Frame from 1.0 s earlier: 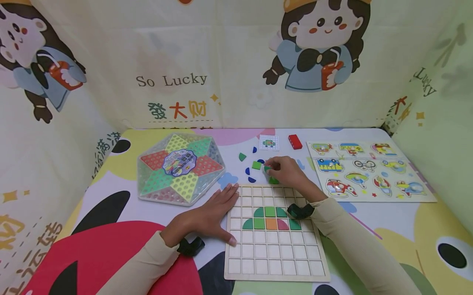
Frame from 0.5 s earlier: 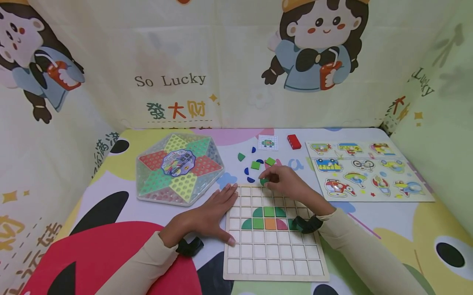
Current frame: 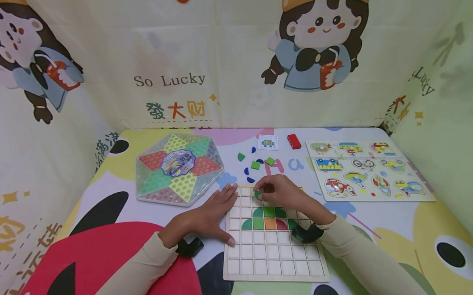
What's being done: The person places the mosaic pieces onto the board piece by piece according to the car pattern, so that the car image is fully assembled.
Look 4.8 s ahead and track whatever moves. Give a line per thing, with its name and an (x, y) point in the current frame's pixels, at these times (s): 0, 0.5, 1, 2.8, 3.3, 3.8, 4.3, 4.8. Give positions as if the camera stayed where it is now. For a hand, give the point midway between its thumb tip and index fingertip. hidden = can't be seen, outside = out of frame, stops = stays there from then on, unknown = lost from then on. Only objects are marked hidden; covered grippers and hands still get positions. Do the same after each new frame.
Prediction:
dark green quarter-circle tile: (257, 194) (248, 211) (245, 227) (247, 236) stops
right hand: (256, 196) (247, 213) (245, 228) (244, 241) (245, 229) (254, 201) (269, 181) (272, 179)

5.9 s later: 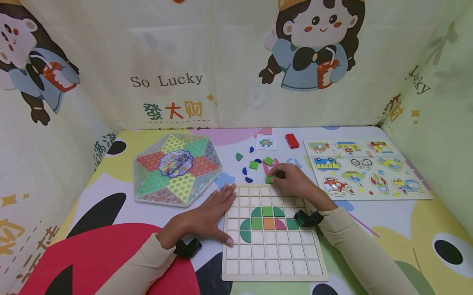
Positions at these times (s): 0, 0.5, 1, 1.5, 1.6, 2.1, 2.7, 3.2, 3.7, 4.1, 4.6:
light green square tile: (269, 179) (268, 181) (264, 191) (261, 204) (261, 206) (257, 219) (255, 235) stops
right hand: (270, 179) (269, 180) (264, 189) (259, 204) (259, 206) (255, 220) (252, 237) (253, 237) (251, 237) (252, 226) (262, 196)

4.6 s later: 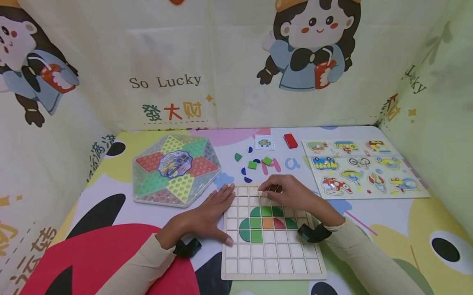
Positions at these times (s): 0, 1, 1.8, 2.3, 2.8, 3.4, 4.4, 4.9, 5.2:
light green square tile: (267, 161) (267, 161) (266, 161) (266, 160) (266, 159) (272, 161) (268, 190) (267, 205) (268, 215)
right hand: (261, 195) (270, 158) (265, 158) (265, 160) (266, 160) (272, 160) (268, 190) (266, 206) (266, 216)

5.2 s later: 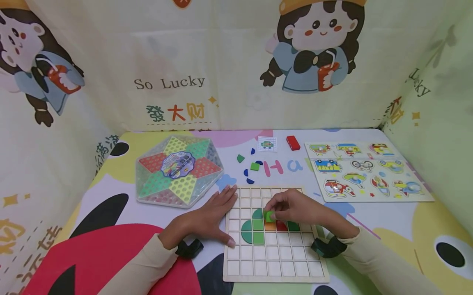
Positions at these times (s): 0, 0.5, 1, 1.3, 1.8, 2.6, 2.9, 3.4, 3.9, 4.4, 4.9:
light green square tile: (270, 216) (270, 227) (270, 236) stops
right hand: (268, 218) (267, 227) (269, 237) (267, 240) (267, 236) (263, 205) (263, 190) (262, 176) (260, 167) (255, 164) (253, 167)

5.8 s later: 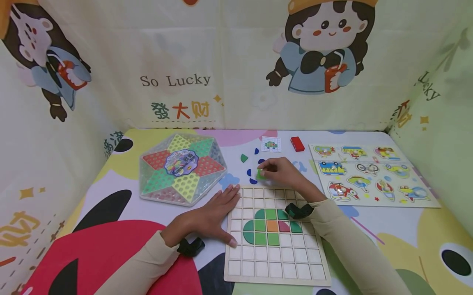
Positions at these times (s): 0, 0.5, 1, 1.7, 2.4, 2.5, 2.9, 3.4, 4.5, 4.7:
light green square tile: (261, 175) (268, 182) (273, 195) (280, 215) (285, 235) stops
right hand: (261, 173) (268, 181) (274, 194) (280, 216) (282, 236) (282, 237) (281, 239) (278, 220) (255, 169) (251, 164)

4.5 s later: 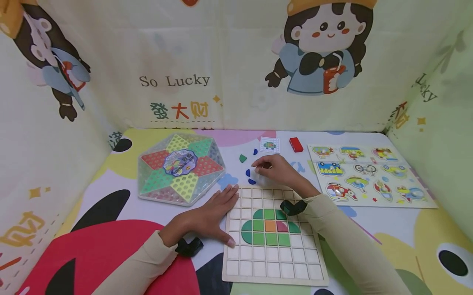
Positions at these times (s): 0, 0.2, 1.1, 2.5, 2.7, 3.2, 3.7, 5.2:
dark green quarter-circle tile: (242, 158) (242, 158) (242, 158) (251, 157) (258, 157) (269, 166) (277, 181) (294, 238)
right hand: (254, 169) (250, 164) (240, 155) (249, 160) (257, 159) (270, 167) (276, 182) (293, 241)

